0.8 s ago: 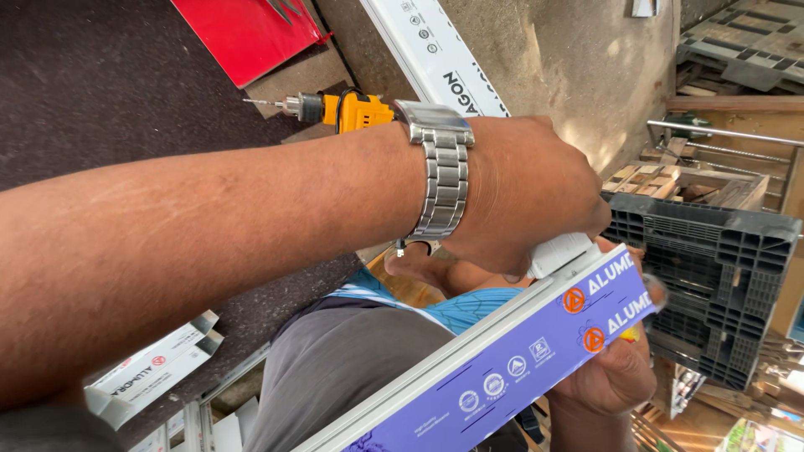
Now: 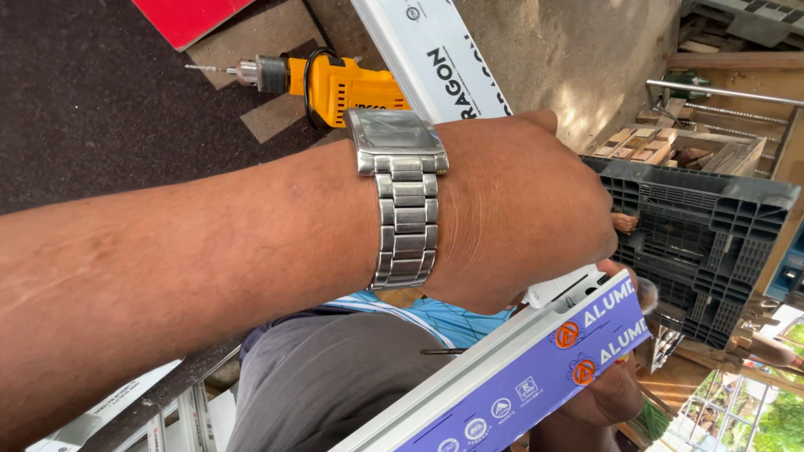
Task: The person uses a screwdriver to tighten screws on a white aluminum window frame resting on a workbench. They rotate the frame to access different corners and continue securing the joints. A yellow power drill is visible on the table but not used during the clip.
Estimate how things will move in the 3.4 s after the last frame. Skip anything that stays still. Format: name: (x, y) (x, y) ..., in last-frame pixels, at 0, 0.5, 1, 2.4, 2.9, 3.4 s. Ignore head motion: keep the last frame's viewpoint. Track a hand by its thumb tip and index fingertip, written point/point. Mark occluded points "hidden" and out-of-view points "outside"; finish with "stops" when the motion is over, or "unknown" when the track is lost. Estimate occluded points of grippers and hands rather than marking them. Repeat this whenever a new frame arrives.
white aluminum window frame with purple film: (534, 352) (534, 344) (510, 320) outside outside outside
yellow-handled screwdriver: (621, 360) (618, 357) (592, 341) hidden hidden outside
left hand: (513, 275)/(551, 252) (512, 274)/(550, 250) (473, 273)/(556, 229) outside unknown
right hand: (600, 371)/(626, 286) (597, 368)/(590, 297) (563, 367)/(574, 243) unknown

